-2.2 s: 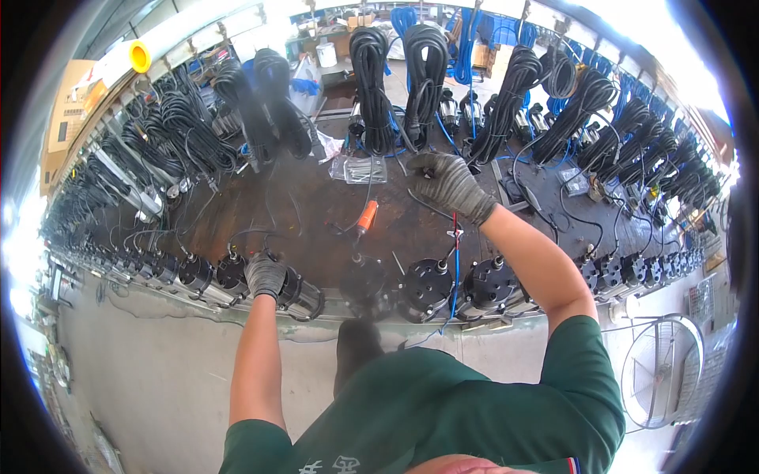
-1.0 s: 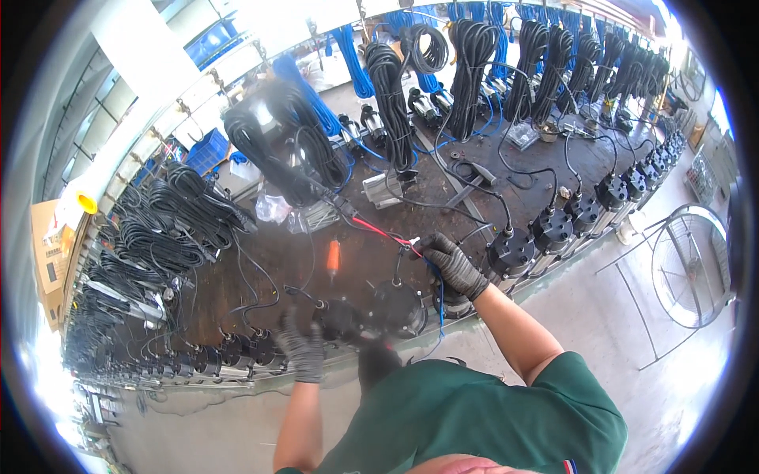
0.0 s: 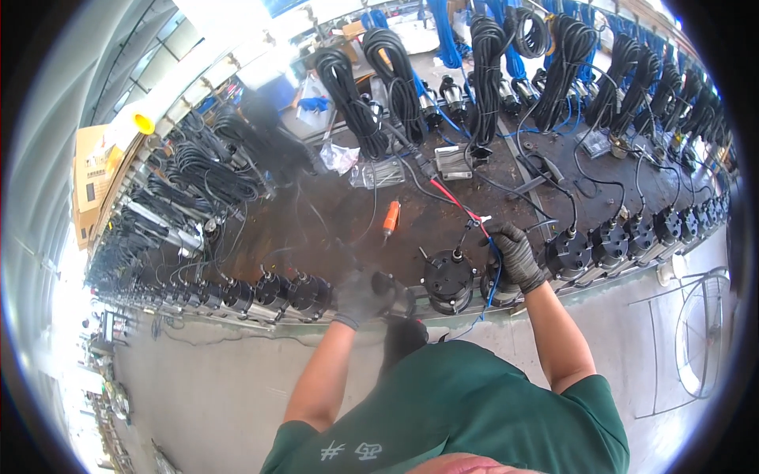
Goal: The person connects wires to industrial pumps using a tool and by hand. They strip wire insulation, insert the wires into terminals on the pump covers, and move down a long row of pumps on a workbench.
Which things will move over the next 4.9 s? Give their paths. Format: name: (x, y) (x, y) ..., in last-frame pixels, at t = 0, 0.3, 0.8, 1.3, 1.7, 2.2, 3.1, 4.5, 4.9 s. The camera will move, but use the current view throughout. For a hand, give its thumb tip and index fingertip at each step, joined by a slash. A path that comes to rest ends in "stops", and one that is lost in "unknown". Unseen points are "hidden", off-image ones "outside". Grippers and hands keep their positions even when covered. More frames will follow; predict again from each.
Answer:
left hand: (390, 292)/(378, 272) (389, 281)/(373, 266) (388, 281)/(374, 265) (388, 281)/(375, 267) (387, 280)/(372, 266) (388, 280)/(372, 266) (391, 280)/(375, 266) (390, 272)/(377, 266) (387, 271)/(377, 265)
right hand: (492, 236)/(487, 232) (493, 237)/(487, 232) (492, 235)/(486, 232) (493, 236)/(485, 232) (493, 236)/(486, 233) (495, 235)/(488, 234) (474, 210)/(473, 197) (400, 176)/(401, 176) (404, 173)/(406, 168)

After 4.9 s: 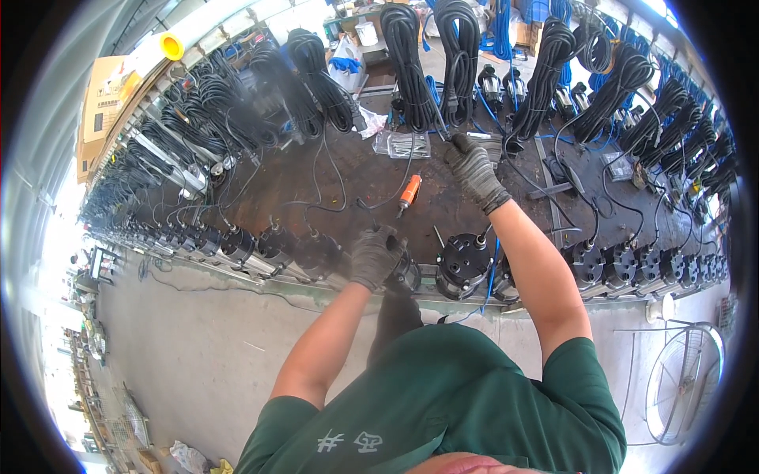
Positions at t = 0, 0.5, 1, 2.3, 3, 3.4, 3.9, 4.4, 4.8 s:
test connector with red and blue wires: (479, 184) (480, 182) (491, 185) (502, 179) (518, 191) (515, 182) (515, 187) (500, 177) (509, 183)
right hand: (442, 147)/(443, 143) (442, 149)/(445, 145) (454, 154)/(454, 151) (502, 106)/(493, 108) (506, 116)/(494, 115) (518, 114)/(508, 101) (515, 117)/(501, 106) (492, 104)/(483, 105) (496, 114)/(487, 95)

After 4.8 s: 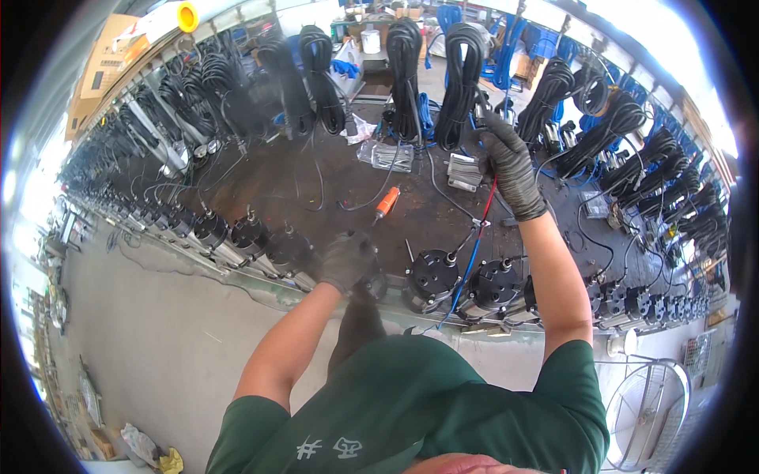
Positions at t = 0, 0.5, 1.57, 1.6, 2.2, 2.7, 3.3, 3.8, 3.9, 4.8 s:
test connector with red and blue wires: (487, 206) (475, 213) (473, 214) (472, 213) (464, 210) (468, 211) (455, 192) (465, 223) (472, 220) (557, 229)
steel pump with black cover: (432, 280) (432, 280) (432, 284) (432, 284) (426, 284) (428, 285) (432, 286) (433, 287) (428, 285) (498, 299)
left hand: (371, 248)/(366, 241) (368, 247)/(362, 240) (444, 287)/(448, 257) (447, 288)/(451, 259) (435, 282)/(441, 267) (445, 273)/(436, 259) (443, 253)/(434, 245) (454, 250)/(445, 242) (451, 248)/(441, 241) (436, 232)/(438, 219)
right hand: (485, 139)/(480, 120) (453, 152)/(461, 154) (475, 268)/(473, 252) (474, 268)/(472, 251) (466, 267)/(463, 258) (473, 268)/(471, 259) (473, 256)/(470, 251) (440, 369)/(443, 357) (444, 386)/(446, 379) (550, 381)/(553, 379)

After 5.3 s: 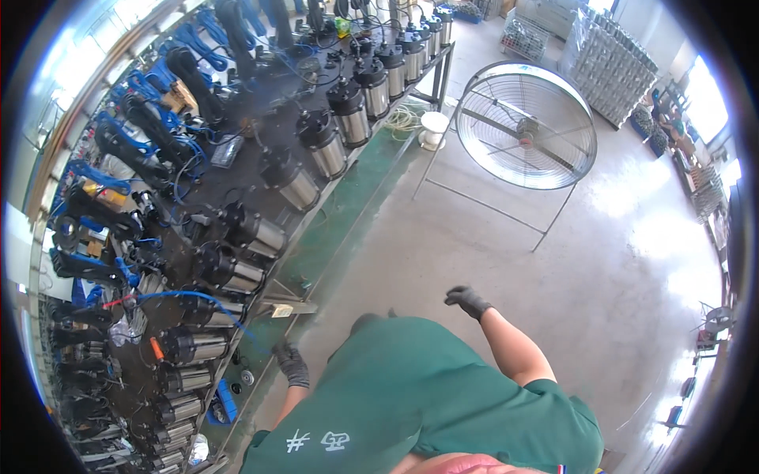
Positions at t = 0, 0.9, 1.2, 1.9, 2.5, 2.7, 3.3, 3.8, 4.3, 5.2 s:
large metal floor fan: (525, 127) (525, 127) (523, 129) (526, 122) (527, 99) (528, 96) (539, 101) (541, 96) (539, 91) (526, 80)
left hand: (288, 344)/(280, 339) (408, 52)/(405, 41) (376, 65)/(363, 57) (375, 65)/(367, 58) (377, 68)/(368, 60) (380, 67)/(364, 59) (362, 66)/(351, 63) (351, 75)/(340, 74) stops
right hand: (447, 296)/(444, 294) (584, 161)/(585, 161) (569, 102)/(570, 100) (559, 86)/(564, 93) (547, 59)/(552, 62) (551, 59)/(556, 64) (567, 65)/(570, 68) (568, 60)/(573, 61) (562, 56)/(566, 58) (542, 48)/(549, 53)

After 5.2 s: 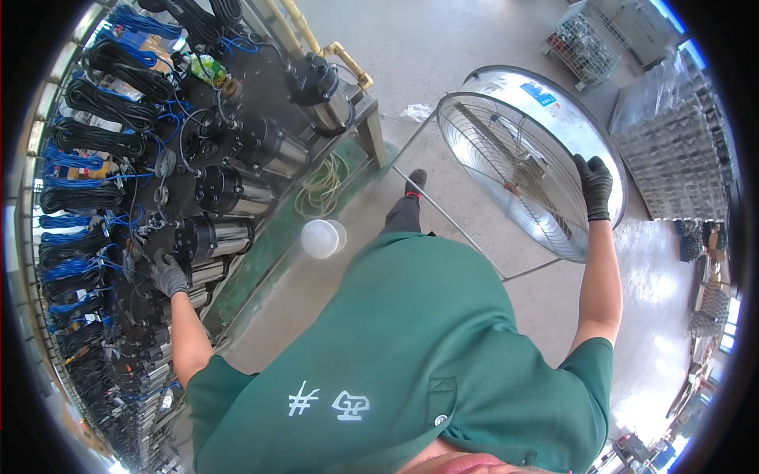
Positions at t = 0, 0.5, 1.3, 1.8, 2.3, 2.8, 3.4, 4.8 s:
large metal floor fan: (530, 164) (499, 156) (496, 161) (495, 160) (498, 151) (506, 154) (502, 159) (378, 156)
small white bucket: (323, 238) (323, 238) (323, 238) (323, 238) (323, 238) (323, 238) (323, 238) (303, 258)
left hand: (166, 254)/(160, 249) (167, 251)/(159, 248) (170, 248)/(161, 244) (169, 249)/(161, 246) (169, 252)/(161, 247) (168, 250)/(160, 246) (172, 245)/(161, 243) (319, 402)/(323, 399)
right hand: (575, 157)/(585, 171) (533, 148)/(547, 156) (538, 139)/(551, 144) (547, 140)/(559, 152) (554, 151)/(562, 153) (570, 159)/(572, 153) (582, 179)/(589, 172) (301, 278)/(301, 278)

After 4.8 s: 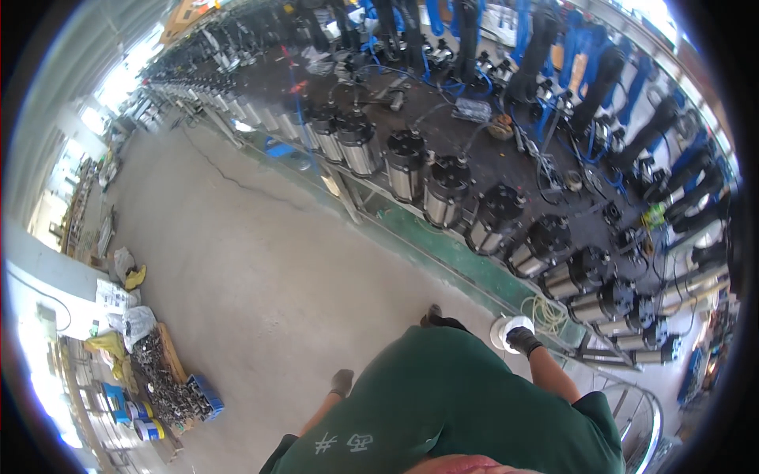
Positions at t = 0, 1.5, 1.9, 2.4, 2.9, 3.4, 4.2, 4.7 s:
test connector with red and blue wires: (294, 85) (294, 85) (316, 63) (326, 71) (321, 84) (340, 91) (341, 59) (345, 60)
black power cord plug: hidden hidden hidden hidden hidden outside (317, 22) (323, 28)
left hand: (348, 374)/(351, 376) (304, 94)/(306, 93) (308, 88)/(307, 96) (306, 89)/(305, 96) (289, 59)/(290, 54) (310, 2)/outside (313, 23)/(319, 18) (317, 28)/(325, 23)
right hand: (505, 344)/(503, 341) (305, 57)/(314, 57) (296, 39)/(303, 40) (302, 44)/(306, 46) (302, 52)/(305, 50) (327, 53)/(329, 56) (321, 29)/(326, 29) (323, 33)/(329, 34)

